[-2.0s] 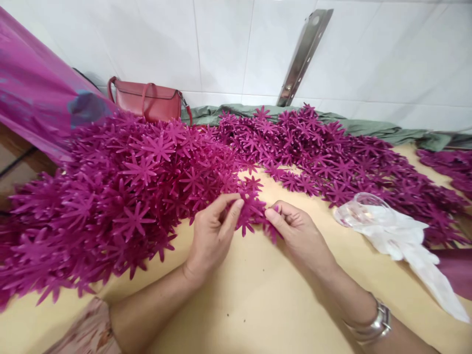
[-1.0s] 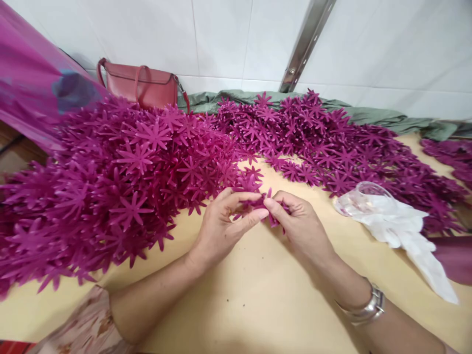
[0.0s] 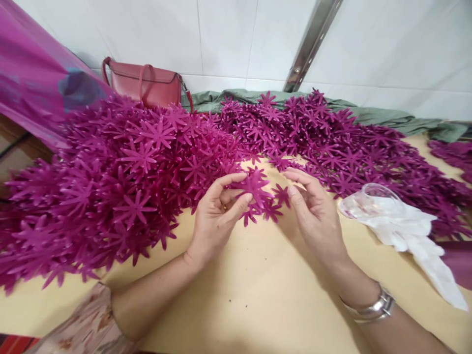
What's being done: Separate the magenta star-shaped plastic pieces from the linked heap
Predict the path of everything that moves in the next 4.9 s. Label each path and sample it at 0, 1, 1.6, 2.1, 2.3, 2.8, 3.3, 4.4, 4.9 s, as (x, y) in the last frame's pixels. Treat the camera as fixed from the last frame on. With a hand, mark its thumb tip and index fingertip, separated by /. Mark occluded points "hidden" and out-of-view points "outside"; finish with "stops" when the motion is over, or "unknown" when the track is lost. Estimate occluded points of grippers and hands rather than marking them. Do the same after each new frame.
small bunch of magenta plastic stars: (254, 194) (257, 201) (260, 198) (255, 201) (253, 201) (260, 204) stops
left hand: (253, 194)/(247, 178) (256, 196)/(251, 196) (248, 197)/(245, 185) (243, 188)/(244, 190) (245, 187)/(239, 188) (268, 204)/(249, 210) (257, 202)/(256, 181) (248, 199)/(250, 184) (269, 228)/(291, 226)
right hand: (292, 185)/(284, 174) (278, 190)/(275, 185) (280, 190)/(282, 207) (281, 190)/(279, 205) (280, 189)/(279, 187) (273, 198)/(271, 199) (272, 198)/(274, 195) (353, 171)/(343, 162) (386, 186)/(378, 204)

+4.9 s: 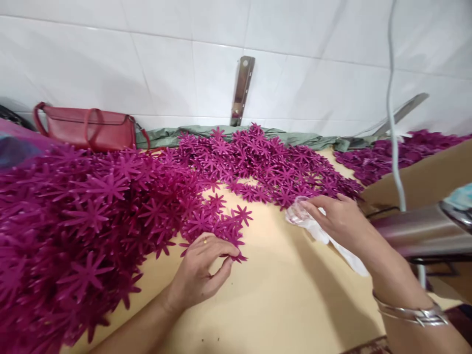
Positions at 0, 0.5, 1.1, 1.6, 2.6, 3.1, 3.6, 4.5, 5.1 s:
small bunch of magenta plastic stars: (223, 229) (223, 229) (223, 229) (212, 226) (207, 236) (207, 236) (207, 236) (206, 234) (183, 225)
left hand: (227, 257)/(240, 253) (208, 226)/(210, 214) (197, 220)/(201, 210) (207, 224)/(204, 216) (192, 219)/(194, 218) (196, 221)/(191, 221) (183, 225)/(192, 217) (251, 263)/(262, 251) (222, 235)/(220, 214)
right hand: (302, 202)/(303, 214) (288, 211)/(291, 214) (203, 257)/(194, 232) (213, 228)/(220, 204) (239, 204)/(238, 212) (221, 220)/(219, 211) (239, 184)/(231, 182) (211, 201)/(220, 200) (235, 184)/(235, 183)

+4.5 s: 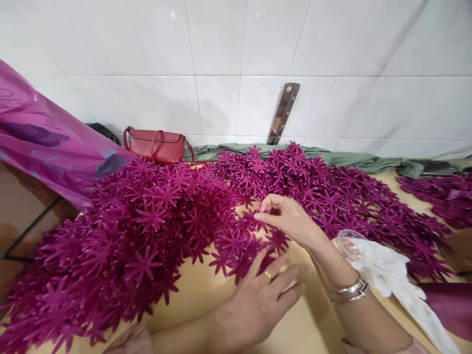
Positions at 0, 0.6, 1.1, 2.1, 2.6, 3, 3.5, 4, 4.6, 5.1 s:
small bunch of magenta plastic stars: (242, 252) (221, 239) (216, 238) hidden hidden hidden hidden hidden hidden hidden
stack of linked magenta plastic stars: hidden (274, 203) (280, 211) (245, 246) (238, 244) (235, 237) (239, 234) (265, 233) (251, 247) (253, 240)
left hand: (285, 294)/(299, 284) (254, 255)/(253, 232) (247, 244)/(236, 229) (247, 240)/(250, 232) (231, 232)/(236, 226) (225, 225)/(225, 219) (243, 235)/(240, 233) (242, 237)/(244, 247) (247, 245)/(234, 259) (229, 238)/(227, 252)
right hand: (248, 220)/(256, 220) (269, 204)/(270, 203) (274, 203)/(272, 200) (244, 237)/(245, 256) (243, 243)/(250, 259) (254, 237)/(250, 233) (259, 236)/(255, 226) (269, 228)/(266, 230) (246, 250)/(248, 239) (250, 241)/(250, 226)

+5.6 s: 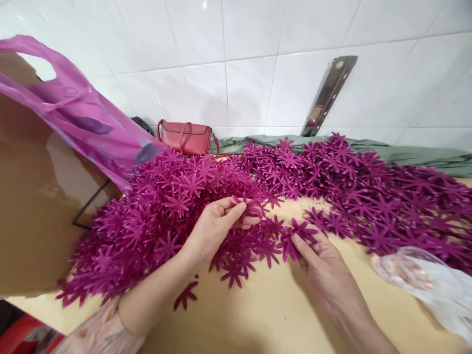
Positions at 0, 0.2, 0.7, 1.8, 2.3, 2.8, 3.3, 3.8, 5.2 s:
stack of linked magenta plastic stars: (296, 237) (298, 235) (302, 233) (303, 238) (284, 249) (270, 249) (286, 242) (277, 242) (297, 234)
left hand: (253, 201)/(250, 206) (260, 185)/(249, 191) (234, 237)/(228, 221) (213, 304)/(226, 287) (268, 253)/(263, 250) (261, 249)/(255, 248) (258, 249)/(250, 240) (261, 252)/(254, 247) (237, 233)/(233, 220)
right hand: (292, 232)/(291, 222) (292, 230)/(293, 222) (291, 230)/(294, 221) (286, 235)/(295, 223) (278, 246)/(289, 231) (268, 248)/(272, 238) (282, 240)/(289, 227) (276, 243)/(279, 230) (284, 237)/(293, 225)

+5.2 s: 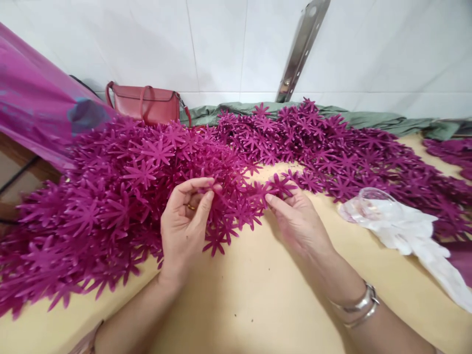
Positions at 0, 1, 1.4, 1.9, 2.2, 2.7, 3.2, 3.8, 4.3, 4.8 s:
stack of linked magenta plastic stars: (277, 189) (272, 194) (265, 197) (249, 214) (241, 208) (242, 213) (244, 214) (253, 203) stops
left hand: (214, 193)/(208, 181) (231, 204)/(223, 202) (211, 207)/(215, 180) (241, 211)/(248, 211) (232, 206)/(237, 208) (245, 216)/(240, 219) (247, 217)/(240, 212) (235, 209)/(230, 209) (236, 210)/(232, 206) (238, 212)/(242, 211)
right hand: (264, 193)/(272, 182) (266, 190)/(264, 191) (259, 197)/(257, 195) (257, 214)/(244, 210) (245, 224)/(245, 202) (246, 212)/(243, 212) (248, 211)/(246, 217) (276, 188)/(271, 190) (265, 192)/(265, 191) (258, 204)/(263, 206)

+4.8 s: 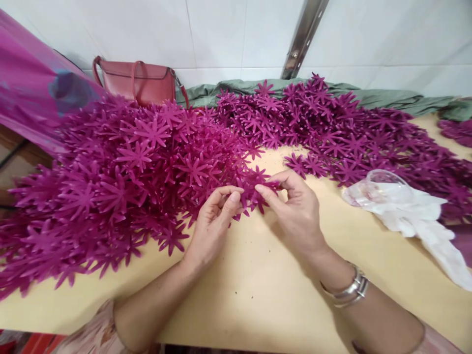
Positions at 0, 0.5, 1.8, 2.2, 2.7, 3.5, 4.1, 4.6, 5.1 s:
stack of linked magenta plastic stars: (255, 187) (246, 190) (246, 195) (243, 195) (248, 191) (247, 194) (250, 198) (251, 196) (250, 193)
right hand: (260, 186)/(265, 188) (258, 189)/(260, 189) (251, 191)/(255, 182) (242, 205)/(251, 180) (255, 189)/(260, 184) (254, 187)/(254, 178) (269, 172)/(269, 171) (275, 172)/(271, 158) (258, 184)/(261, 186)

